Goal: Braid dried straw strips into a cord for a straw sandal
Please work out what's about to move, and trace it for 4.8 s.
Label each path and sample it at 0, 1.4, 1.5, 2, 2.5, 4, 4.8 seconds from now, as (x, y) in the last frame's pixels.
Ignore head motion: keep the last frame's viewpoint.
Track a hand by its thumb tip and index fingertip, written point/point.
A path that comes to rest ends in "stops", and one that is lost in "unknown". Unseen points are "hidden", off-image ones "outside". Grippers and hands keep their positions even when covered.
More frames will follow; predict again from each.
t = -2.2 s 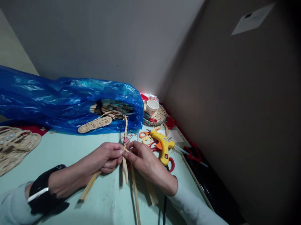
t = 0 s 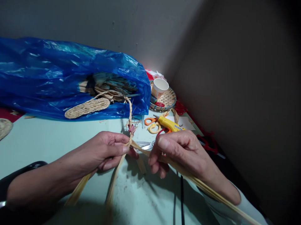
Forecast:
braided straw cord with loose ends: (130, 140) (129, 139) (131, 139) (131, 140) (134, 139) (130, 137) (136, 130)
left hand: (135, 147)/(135, 155) (133, 148)/(127, 156) (131, 145)/(126, 157) (129, 174)/(138, 177) (141, 147)/(137, 145) (138, 141)/(126, 149) (132, 147)/(128, 147)
right hand: (153, 135)/(153, 167) (132, 144)/(134, 152) (134, 145)/(135, 151) (134, 148)/(133, 151) (135, 144)/(137, 147) (170, 146)/(164, 146) (113, 79)/(113, 74)

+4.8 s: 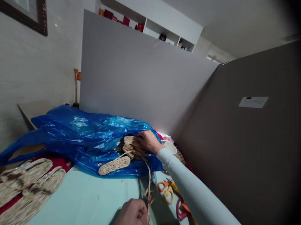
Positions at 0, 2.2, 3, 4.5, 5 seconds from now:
pale dried straw strip: hidden (144, 137) hidden (129, 141) (136, 139)
right hand: (136, 141)/(136, 136) (159, 132)/(157, 134) (131, 144)/(132, 139) (134, 144)/(132, 144) (146, 139)/(143, 139)

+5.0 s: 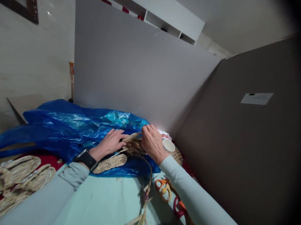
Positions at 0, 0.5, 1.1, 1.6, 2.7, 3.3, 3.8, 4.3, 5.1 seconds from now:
braided straw cord with loose ends: (146, 199) (146, 199) (146, 199) (146, 199) (146, 199) (146, 199) (146, 199) (146, 199) (149, 211)
pale dried straw strip: (133, 136) (160, 154) (172, 198) (183, 213) (178, 211) outside (197, 210) (174, 204) (157, 217)
short pale straw piece: hidden hidden hidden hidden hidden (137, 206) outside hidden hidden
left hand: (126, 144)/(128, 137) (138, 139)/(139, 132) (183, 205)/(172, 201) (193, 221)/(175, 219) (178, 222)/(169, 220) (153, 180)/(150, 180) outside unknown
right hand: (144, 136)/(141, 136) (182, 155)/(184, 159) (201, 193)/(196, 188) (183, 217)/(178, 212) outside/(180, 215) (226, 216)/outside (190, 204)/outside (170, 216)/outside outside

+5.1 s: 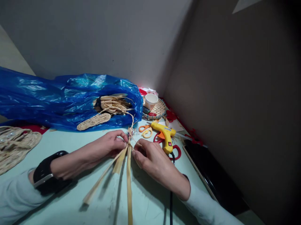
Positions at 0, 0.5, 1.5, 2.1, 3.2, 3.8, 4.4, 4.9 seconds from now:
pale dried straw strip: (134, 144) (135, 141) (132, 147) (128, 148) (123, 149) (125, 149) (135, 149) (135, 152)
left hand: (130, 147)/(129, 145) (133, 150)/(131, 149) (137, 147)/(137, 146) (135, 148)/(134, 148) (135, 150)/(134, 150) (136, 151)/(132, 149) (133, 153)/(127, 153) (134, 152)/(129, 153)
right hand: (135, 152)/(139, 157) (137, 151)/(140, 156) (137, 147)/(135, 150) (131, 145)/(137, 154) (132, 146)/(137, 157) (133, 145)/(136, 156) (151, 131)/(150, 133) (130, 143)/(136, 149)

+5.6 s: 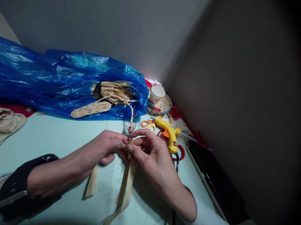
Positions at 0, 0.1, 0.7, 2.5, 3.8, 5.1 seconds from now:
pale dried straw strip: (128, 184) (125, 187) hidden hidden (134, 147) (133, 146)
left hand: (133, 144)/(133, 151) (132, 145)/(131, 154) (133, 145)/(129, 155) (131, 149)/(126, 159) (134, 149)/(127, 154) (132, 142)/(125, 150)
right hand: (124, 147)/(130, 139) (127, 146)/(130, 140) (132, 140)/(131, 135) (128, 144)/(130, 158) (126, 151)/(131, 156) (129, 151)/(129, 151)

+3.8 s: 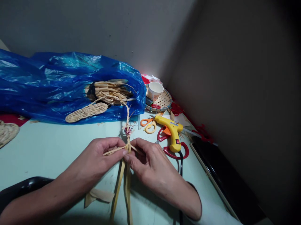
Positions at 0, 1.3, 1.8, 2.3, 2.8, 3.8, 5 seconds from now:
pale dried straw strip: (134, 149) (133, 148) (130, 149) (127, 151) (124, 152) (127, 182) (123, 173)
left hand: (133, 151)/(127, 157) (132, 144)/(125, 153) (131, 148)/(125, 151) (132, 147)/(125, 154) (132, 144)/(126, 152) (134, 150)/(123, 157) (135, 145)/(130, 154)
right hand: (125, 154)/(131, 159) (129, 153)/(129, 153) (128, 151)/(129, 154) (129, 151)/(133, 157) (132, 145)/(134, 151) (130, 146)/(132, 155) (138, 141)/(142, 146)

